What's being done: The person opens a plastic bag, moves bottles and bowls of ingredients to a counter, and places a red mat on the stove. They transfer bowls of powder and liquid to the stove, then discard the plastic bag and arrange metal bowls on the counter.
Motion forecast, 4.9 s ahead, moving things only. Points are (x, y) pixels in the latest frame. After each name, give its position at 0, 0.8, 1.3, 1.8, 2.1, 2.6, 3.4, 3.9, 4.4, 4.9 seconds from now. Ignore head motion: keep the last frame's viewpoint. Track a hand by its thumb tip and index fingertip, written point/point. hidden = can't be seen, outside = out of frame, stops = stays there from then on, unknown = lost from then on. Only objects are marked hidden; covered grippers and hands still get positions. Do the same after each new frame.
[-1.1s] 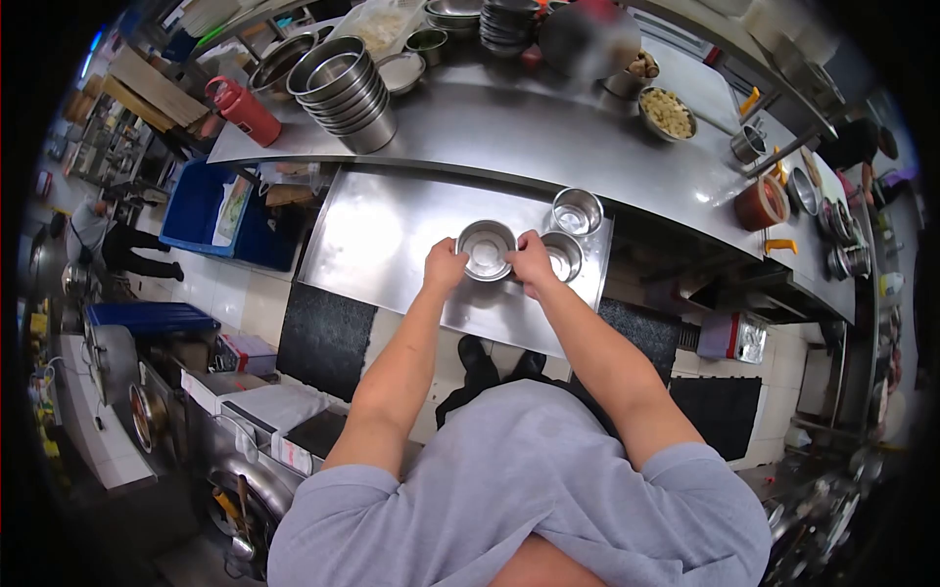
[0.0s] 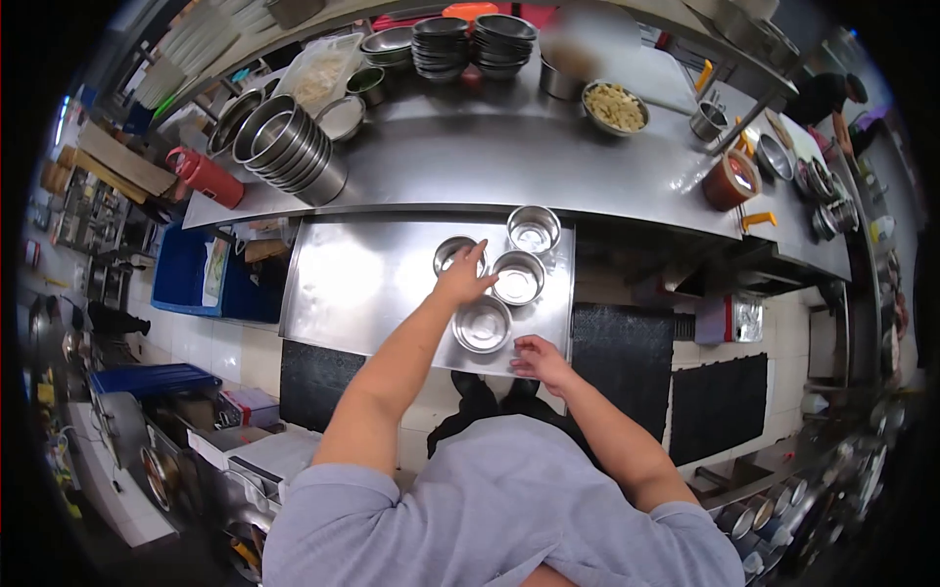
small steel bowl: (457, 258) (478, 234) (304, 404) outside outside outside outside outside (254, 432) (500, 261)
small steel bowl: (482, 324) (484, 291) (331, 439) outside outside outside outside outside (378, 534) (472, 310)
small steel bowl: (533, 229) (531, 230) (358, 392) outside outside outside outside outside (293, 416) (540, 275)
small steel bowl: (517, 277) (532, 282) (384, 444) outside outside outside outside outside (320, 465) (525, 332)
left hand: (495, 279)/(483, 243) (510, 273)/(518, 267) (362, 424)/(360, 410) (339, 586)/(335, 568) (276, 476)/(279, 453) (273, 431)/(279, 409) (247, 495)/(242, 474) (278, 481)/(274, 461) (312, 433)/(306, 413) (514, 311)/(517, 296)
right hand: (523, 353)/(518, 346) (593, 391)/(591, 379) (580, 339)/(572, 334) (521, 372)/(507, 366) (474, 381)/(460, 371) (561, 350)/(551, 339) (619, 322)/(614, 314) (645, 346)/(642, 339) (637, 351)/(634, 347) (665, 380)/(663, 375)

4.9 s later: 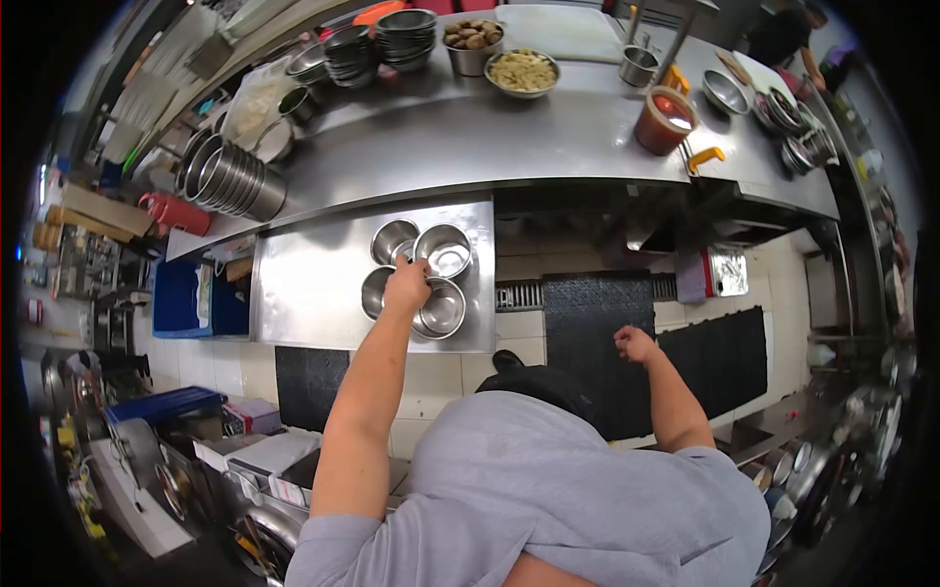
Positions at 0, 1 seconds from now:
small steel bowl: (382, 293) (400, 284)
small steel bowl: (438, 308) (456, 293)
left hand: (423, 289)/(426, 274) (458, 306)/(456, 281)
right hand: (616, 344)/(615, 339) (637, 383)/(638, 377)

